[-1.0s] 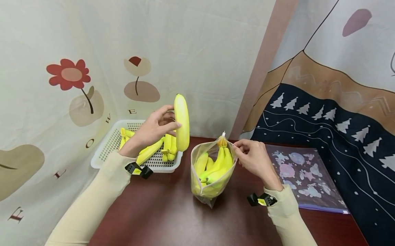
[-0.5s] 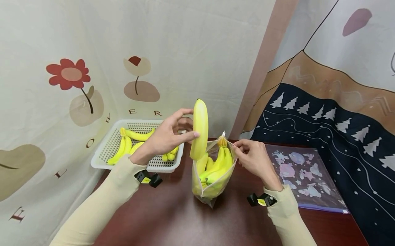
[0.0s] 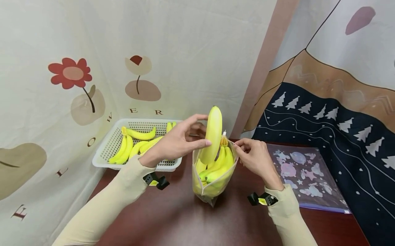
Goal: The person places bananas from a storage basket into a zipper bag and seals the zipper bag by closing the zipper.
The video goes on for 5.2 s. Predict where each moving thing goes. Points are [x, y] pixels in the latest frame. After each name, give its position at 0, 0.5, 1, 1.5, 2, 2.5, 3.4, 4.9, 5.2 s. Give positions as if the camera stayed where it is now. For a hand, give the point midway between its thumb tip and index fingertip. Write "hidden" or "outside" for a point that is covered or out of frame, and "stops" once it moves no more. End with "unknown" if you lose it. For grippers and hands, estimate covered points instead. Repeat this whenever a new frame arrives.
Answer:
single yellow banana: [214, 135] [213, 150] [211, 157] [210, 159] [208, 160] [208, 156] [205, 161] [202, 164] [204, 172]
left hand: [205, 131] [208, 148] [205, 155] [199, 156] [190, 154] [193, 150] [195, 160] [174, 168] [174, 164]
right hand: [229, 147] [229, 147] [228, 146] [227, 146] [230, 146] [225, 153] [217, 142] [235, 153] [240, 155]

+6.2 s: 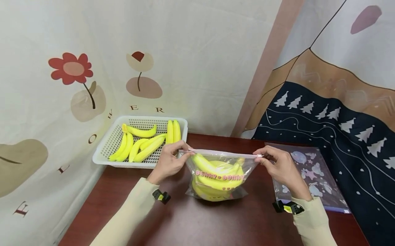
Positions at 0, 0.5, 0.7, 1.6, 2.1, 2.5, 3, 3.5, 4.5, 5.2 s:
clear zipper bag with pink lettering: [219, 176] [217, 176] [218, 177] [221, 182] [223, 183] [221, 181] stops
left hand: [184, 156] [187, 149] [196, 153] [243, 158] [247, 161] [238, 160] [239, 160] [239, 161] [221, 157] [206, 154]

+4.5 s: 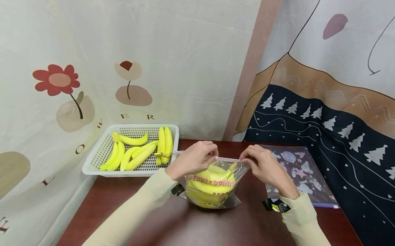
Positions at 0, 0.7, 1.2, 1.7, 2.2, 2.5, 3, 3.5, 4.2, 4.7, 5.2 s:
single yellow banana: [204, 174] [205, 170] [203, 170] [202, 169] [202, 167] [203, 159] [207, 152] [206, 146] hidden hidden hidden
clear zipper bag with pink lettering: [210, 182] [211, 181] [211, 181] [211, 180] [211, 178] [212, 173] [211, 168] [209, 163] [206, 158] stops
left hand: [211, 159] [196, 157] [185, 156] [174, 154] [176, 151] [177, 145] [180, 151] [191, 167] [187, 155] [185, 151] [190, 151]
right hand: [237, 162] [238, 160] [239, 160] [240, 159] [240, 155] [228, 174] [220, 173] [218, 163] [214, 153] [212, 150] [222, 150]

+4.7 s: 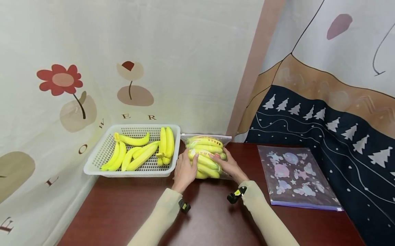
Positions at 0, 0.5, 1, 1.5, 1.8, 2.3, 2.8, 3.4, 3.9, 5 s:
purple patterned zipper bag: [296, 176] [296, 176] [296, 176] [296, 176] [295, 176] [295, 175] [292, 179] [286, 189] [284, 190] [281, 192]
left hand: [187, 152] [192, 152] [233, 178] [262, 200] [273, 204] [275, 206] [266, 203] [245, 193] [259, 198] [251, 190]
right hand: [213, 150] [224, 151] [248, 154] [268, 159] [274, 164] [276, 167] [274, 169] [273, 173] [270, 172] [276, 179]

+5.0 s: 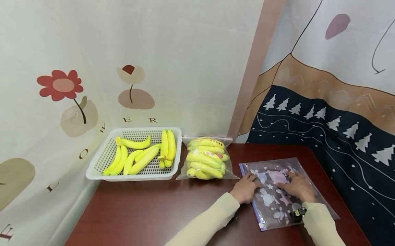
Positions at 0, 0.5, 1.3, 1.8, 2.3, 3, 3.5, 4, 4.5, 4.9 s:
purple patterned zipper bag: [285, 192] [285, 193] [285, 193] [288, 191] [271, 184] [249, 171] [242, 165] [242, 167] [241, 171] [242, 173]
left hand: [254, 191] [249, 191] [249, 199] [251, 197] [247, 185] [216, 163] [200, 158] [205, 160] [207, 162] [209, 159]
right hand: [279, 179] [273, 181] [252, 202] [261, 193] [262, 182] [280, 163] [274, 157] [264, 159] [257, 159] [253, 153]

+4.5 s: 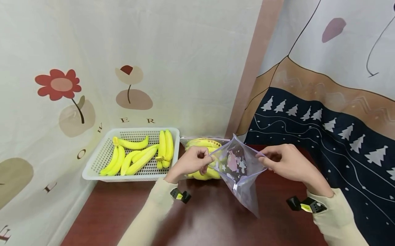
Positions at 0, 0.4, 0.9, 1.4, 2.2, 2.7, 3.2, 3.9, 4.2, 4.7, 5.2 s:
purple patterned zipper bag: [239, 171] [240, 173] [247, 173] [248, 173] [248, 172] [249, 172] [250, 172] [246, 173] [244, 173] [248, 180] [248, 183]
bunch of yellow bananas: [165, 149] [165, 149] [165, 149] [165, 149] [166, 150] [166, 143] [176, 140] [196, 139] [203, 142] [213, 161] [213, 170]
left hand: [205, 162] [207, 159] [184, 146] [162, 155] [154, 157] [152, 151] [159, 147] [173, 145] [178, 149] [187, 160] [193, 165]
right hand: [255, 160] [251, 154] [253, 152] [254, 150] [253, 150] [253, 150] [254, 150] [250, 150] [246, 152] [241, 153] [236, 156]

